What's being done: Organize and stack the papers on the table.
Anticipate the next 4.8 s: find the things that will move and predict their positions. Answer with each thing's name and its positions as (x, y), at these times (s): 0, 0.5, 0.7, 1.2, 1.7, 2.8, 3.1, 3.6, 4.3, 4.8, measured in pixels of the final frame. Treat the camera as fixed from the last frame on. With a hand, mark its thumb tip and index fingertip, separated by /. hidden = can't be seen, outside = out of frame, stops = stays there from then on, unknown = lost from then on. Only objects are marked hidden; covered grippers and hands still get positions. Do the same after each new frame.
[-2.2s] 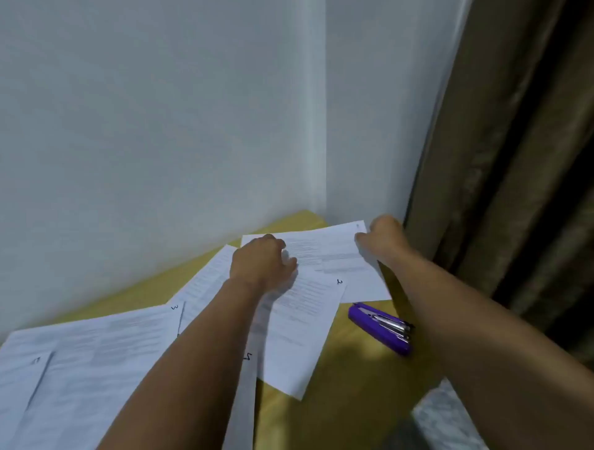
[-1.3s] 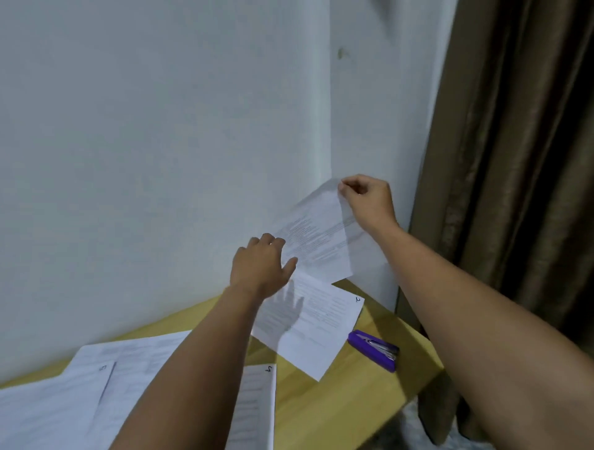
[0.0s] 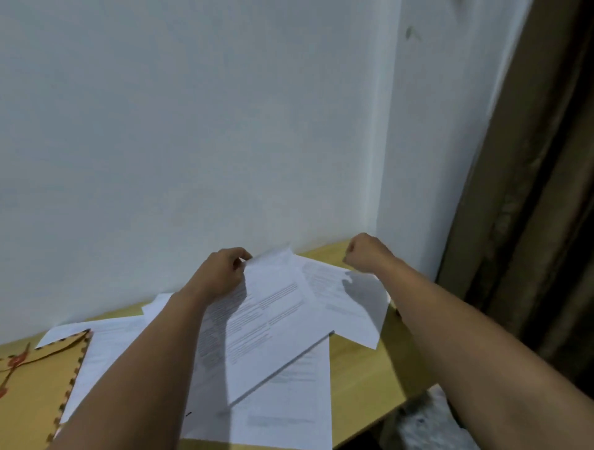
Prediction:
printed sheet numbered 1: (255, 325) (271, 325) (267, 323) (243, 286) (182, 315) (200, 383) (201, 395) (201, 389) (203, 378) (195, 381)
printed sheet numbered 2: (342, 297) (346, 299) (349, 295) (343, 234) hidden hidden hidden hidden hidden hidden
left hand: (240, 262)/(250, 262) (258, 274)/(265, 278) (255, 269)/(262, 274) (218, 222)/(232, 221) (145, 224)/(169, 221) (188, 318)/(190, 320) (191, 325)/(190, 338) (192, 322)/(199, 323) (191, 306)/(213, 279) (185, 309)/(209, 274)
right hand: (347, 262)/(349, 261) (374, 298)/(389, 279) (381, 275)/(388, 268) (326, 176)/(326, 189) (246, 184)/(238, 189) (252, 290)/(247, 286) (251, 305)/(243, 301) (254, 300)/(241, 288) (253, 298)/(247, 275) (258, 300)/(251, 275)

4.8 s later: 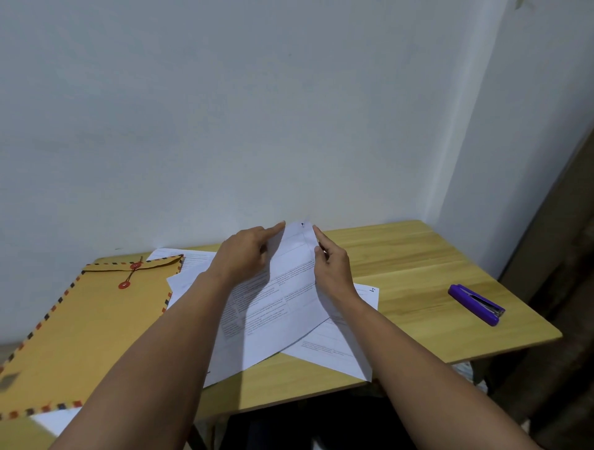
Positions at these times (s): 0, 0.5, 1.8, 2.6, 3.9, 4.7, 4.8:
printed sheet numbered 1: (263, 302) (229, 301) (230, 294) (283, 252) (275, 244) (268, 286) (269, 285)
printed sheet numbered 3: hidden (298, 259) (317, 237) (355, 219) hidden hidden hidden
left hand: (262, 244)/(283, 220) (234, 239)/(252, 221) (220, 243)/(240, 223) (267, 198)/(296, 172) (263, 190)/(262, 197) (271, 225)/(280, 222) (272, 228)/(281, 221)
right hand: (320, 250)/(316, 229) (314, 243)/(315, 220) (359, 212)/(355, 211) (346, 182)/(336, 184) (324, 193)/(315, 191) (325, 248)/(324, 220) (324, 249)/(321, 221)

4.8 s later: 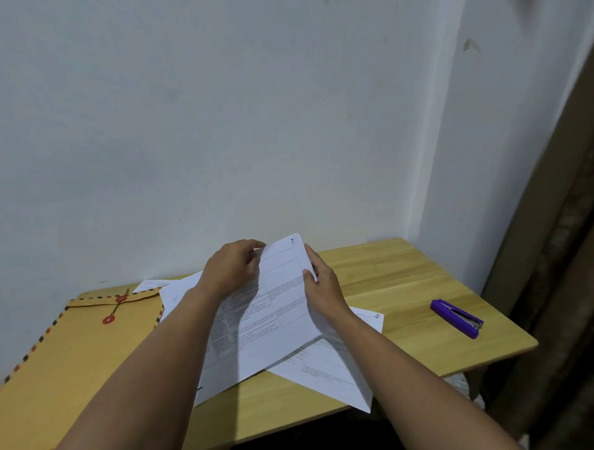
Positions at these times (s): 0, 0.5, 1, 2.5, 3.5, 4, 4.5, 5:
printed sheet numbered 1: (255, 312) (248, 311) (240, 309) (246, 316) (271, 283) (290, 278) (289, 286) (287, 288)
printed sheet numbered 4: (325, 360) (325, 360) (325, 360) (325, 360) (363, 274) hidden hidden hidden
left hand: (256, 255)/(265, 247) (251, 253)/(263, 242) (240, 245)/(255, 239) (245, 257)/(256, 249) (263, 240)/(281, 227) (276, 228)/(290, 219) (272, 231)/(286, 223) (273, 231)/(285, 223)
right hand: (308, 273)/(304, 245) (307, 273)/(304, 244) (305, 275)/(302, 244) (344, 302)/(344, 283) (370, 224)/(367, 226) (342, 211)/(332, 213) (325, 221)/(321, 221) (327, 227)/(320, 222)

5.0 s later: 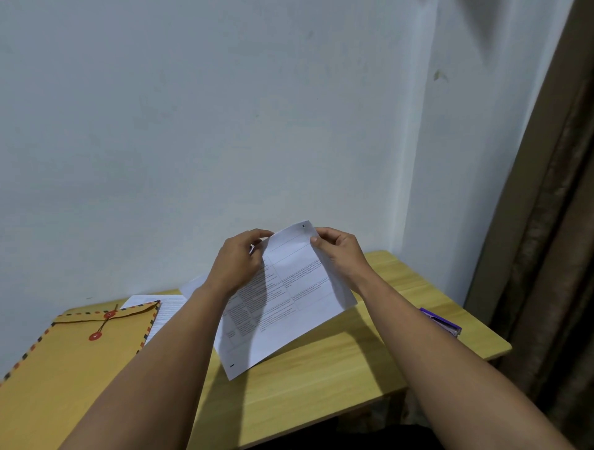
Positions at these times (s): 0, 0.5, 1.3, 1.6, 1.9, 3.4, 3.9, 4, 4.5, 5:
printed sheet numbered 1: (276, 299) (274, 292) (264, 286) (264, 298) (264, 298) (91, 379) (86, 403) (89, 399) (100, 395) (103, 396)
left hand: (262, 244)/(273, 236) (258, 247)/(261, 234) (249, 249)/(270, 233) (252, 262)/(273, 244) (254, 260)/(277, 243) (70, 303)/(87, 294) (67, 330)/(91, 318) (71, 329)/(95, 317) (94, 331)/(104, 327) (95, 332)/(110, 313)
right hand: (313, 240)/(306, 235) (315, 235)/(309, 230) (325, 255)/(318, 256) (324, 268)/(315, 266) (323, 267)/(315, 264) (156, 294)/(151, 273) (141, 316)/(131, 306) (142, 316)/(134, 306) (144, 316)/(141, 318) (148, 303)/(145, 305)

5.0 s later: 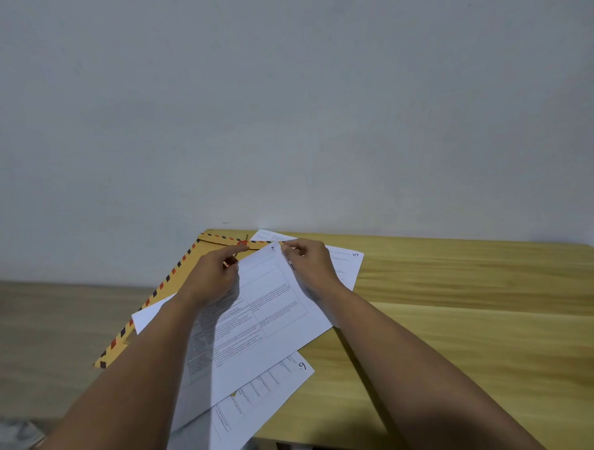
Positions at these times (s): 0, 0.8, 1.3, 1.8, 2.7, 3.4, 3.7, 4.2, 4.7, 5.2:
printed sheet numbered 1: (239, 327) (256, 323) (335, 317) (440, 323) (450, 328) (447, 275) (436, 291) (427, 300) (432, 278) (430, 282)
printed sheet numbered 5: (342, 266) (352, 271) (485, 302) outside hidden hidden hidden hidden hidden hidden
left hand: (235, 263)/(248, 247) (250, 264)/(272, 247) (335, 254)/(360, 237) (448, 252)/(487, 238) (459, 253)/(475, 241) (476, 217)/(489, 203) (470, 237)/(482, 229) (452, 234)/(481, 223) (457, 229)/(493, 217) (451, 235)/(469, 214)
right hand: (283, 247)/(280, 248) (384, 260)/(381, 258) (528, 252)/(512, 253) (563, 260)/(546, 257) (536, 270)/(520, 263) (552, 246)/(539, 242) (526, 263)/(510, 270) (519, 262)/(505, 263) (520, 259)/(511, 252) (531, 260)/(523, 253)

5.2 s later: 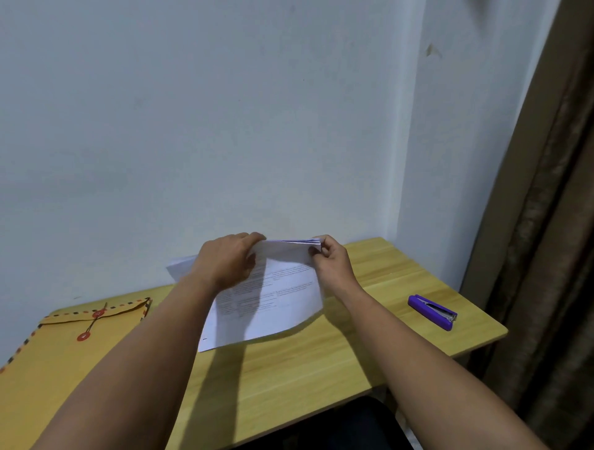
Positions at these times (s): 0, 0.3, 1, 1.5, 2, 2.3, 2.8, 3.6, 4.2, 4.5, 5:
printed sheet numbered 1: (252, 292) (253, 281) (255, 293) (246, 340) (235, 345) (235, 347) (227, 353) (105, 333) outside (7, 424) (124, 379)
printed sheet numbered 6: (116, 385) (116, 385) (116, 385) (116, 385) (116, 385) (116, 385) (116, 385) (116, 385) outside outside (210, 396)
yellow string-tie envelope: (58, 374) (58, 374) (58, 374) (58, 374) (58, 374) (58, 374) (58, 374) (58, 374) (58, 374) (58, 374) (166, 382)
left hand: (253, 253)/(263, 235) (245, 241)/(259, 229) (248, 244)/(271, 221) (239, 286)/(248, 281) (226, 292)/(235, 289) (228, 291)/(237, 289) (225, 288)/(233, 290) (65, 263)/(77, 259) outside outside (94, 310)/(104, 310)
right hand: (314, 257)/(309, 253) (310, 264)/(305, 256) (312, 260)/(307, 255) (293, 277)/(289, 259) (276, 278)/(275, 265) (274, 278)/(271, 259) (273, 278)/(268, 257) (182, 267)/(174, 251) (113, 405)/(147, 388) (141, 406)/(177, 368) (226, 346)/(250, 322)

